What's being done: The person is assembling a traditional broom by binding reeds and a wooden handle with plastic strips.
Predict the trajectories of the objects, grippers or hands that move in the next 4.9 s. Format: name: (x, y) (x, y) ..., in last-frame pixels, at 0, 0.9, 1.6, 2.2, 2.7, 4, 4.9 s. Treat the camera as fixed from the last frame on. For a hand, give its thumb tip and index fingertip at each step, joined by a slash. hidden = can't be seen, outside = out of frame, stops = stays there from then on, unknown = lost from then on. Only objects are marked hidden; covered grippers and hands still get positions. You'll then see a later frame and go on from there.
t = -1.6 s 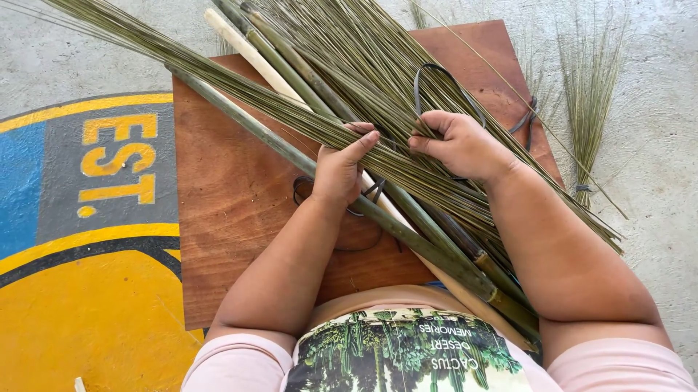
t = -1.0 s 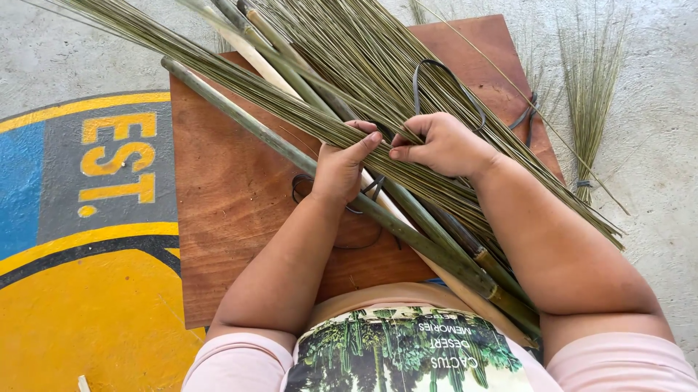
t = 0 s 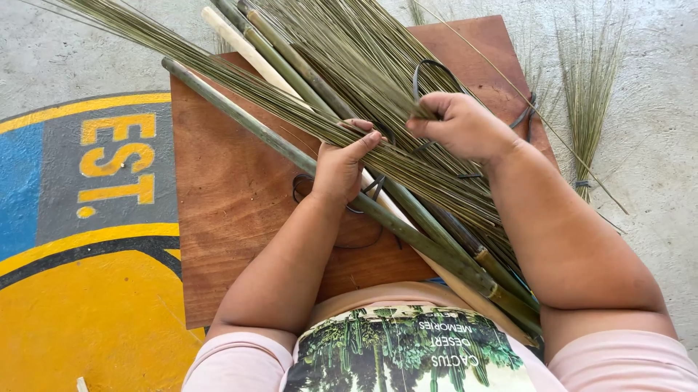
right hand: (408, 130)/(410, 130) (402, 146)/(403, 143) (397, 157)/(394, 149) (409, 143)/(409, 138) (396, 158)/(395, 146) (394, 159)/(394, 152) (404, 152)/(398, 149)

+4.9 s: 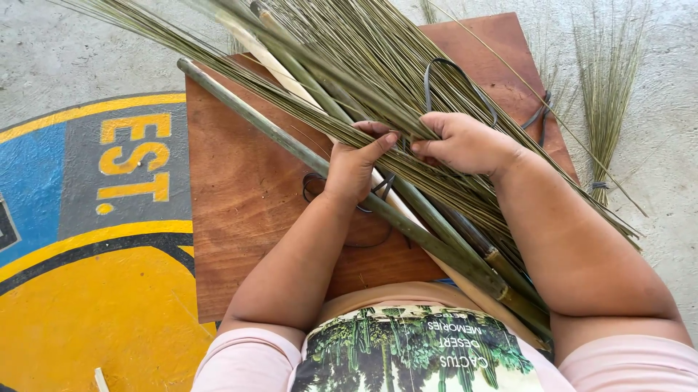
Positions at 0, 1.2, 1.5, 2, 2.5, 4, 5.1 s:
left hand: (390, 137)/(381, 129) (392, 141)/(380, 133) (385, 130)/(381, 127) (391, 136)/(384, 129) (392, 145)/(389, 126) (393, 138)/(385, 128) (401, 144)/(393, 138)

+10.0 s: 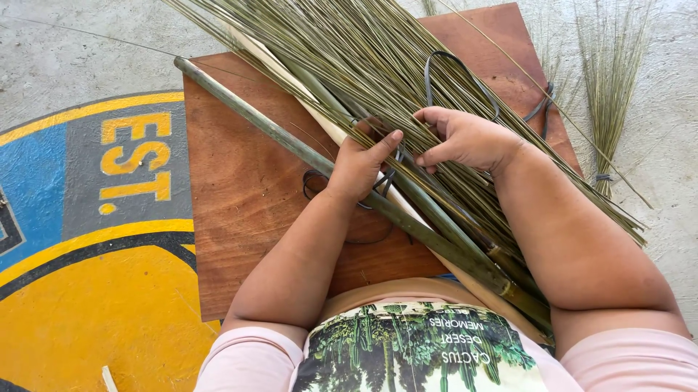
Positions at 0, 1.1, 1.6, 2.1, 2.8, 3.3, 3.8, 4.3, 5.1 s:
long bundle of green reeds: (363, 128) (360, 123) (321, 126) (318, 122) (318, 126) (320, 122) (316, 123) (318, 125) (324, 121)
single thin reed: (546, 94) (546, 94) (546, 94) (546, 94) (532, 97) (479, 118) hidden hidden hidden
left hand: (396, 133)/(395, 127) (394, 131)/(391, 120) (347, 110)/(356, 125) (344, 105)/(349, 124) (353, 112)/(347, 121) (346, 112)/(360, 104) (351, 110)/(356, 124) (347, 110)/(350, 120) (345, 109)/(364, 110)
right hand: (418, 160)/(403, 131) (403, 179)/(393, 137) (416, 171)/(410, 111) (542, 98)/(564, 79) (509, 126)/(521, 120) (460, 125)/(444, 110) (488, 98)/(486, 89) (496, 112)/(502, 111) (421, 147)/(408, 136)

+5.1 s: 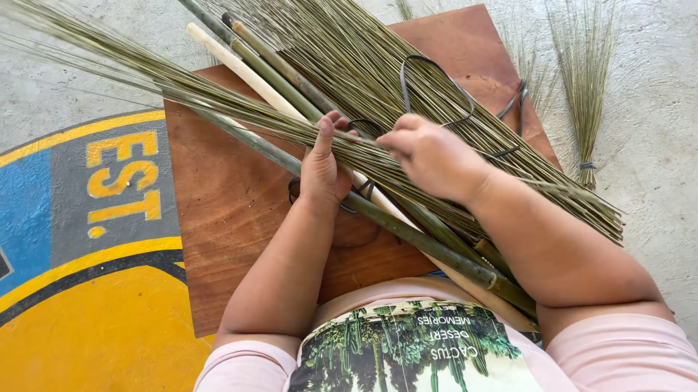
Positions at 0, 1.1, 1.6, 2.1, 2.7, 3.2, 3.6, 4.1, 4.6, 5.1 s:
long bundle of green reeds: (300, 133) (97, 133) (117, 118) (138, 114) (129, 162) (161, 148) (211, 127) (241, 125) (265, 124) (258, 132)
small bunch of green reeds: hidden hidden hidden hidden (486, 120) (497, 95) (542, 69) (443, 107) (341, 141) (339, 143)
left hand: (319, 119)/(339, 119) (86, 58)/(90, 79) (224, 147)/(213, 162) (261, 167)/(249, 163) (202, 150)/(198, 160) (225, 152)/(224, 167) (267, 139)/(267, 152) (291, 125)/(292, 122) (325, 137)/(324, 129) (326, 139)/(319, 137)
right hand: (395, 151)/(382, 141) (405, 144)/(405, 77) (477, 119)/(489, 98) (473, 119)/(482, 111) (464, 120)/(478, 110) (487, 102)/(498, 94) (529, 71)/(536, 65) (430, 115)/(418, 114) (342, 151)/(341, 159) (348, 147)/(352, 152)

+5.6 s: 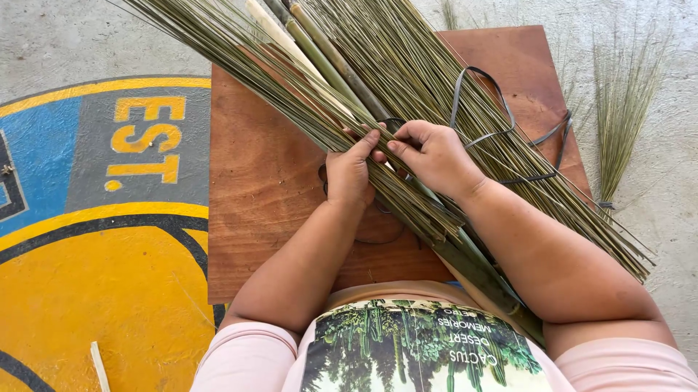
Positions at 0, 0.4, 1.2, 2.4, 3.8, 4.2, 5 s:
long bundle of green reeds: (311, 114) (311, 116) (312, 116) (310, 122) (341, 120) (341, 109) (330, 111)
left hand: (374, 132)/(366, 128) (373, 132)/(365, 130) (370, 130)/(369, 125) (368, 131)/(363, 124) (404, 166)/(400, 135) (409, 168)/(399, 133) (397, 176)/(397, 141)
right hand: (390, 145)/(391, 147) (393, 141)/(397, 141) (389, 150)/(389, 144) (342, 81)/(342, 52) (338, 73)/(322, 30) (305, 125)/(334, 32) (313, 138)/(317, 34)

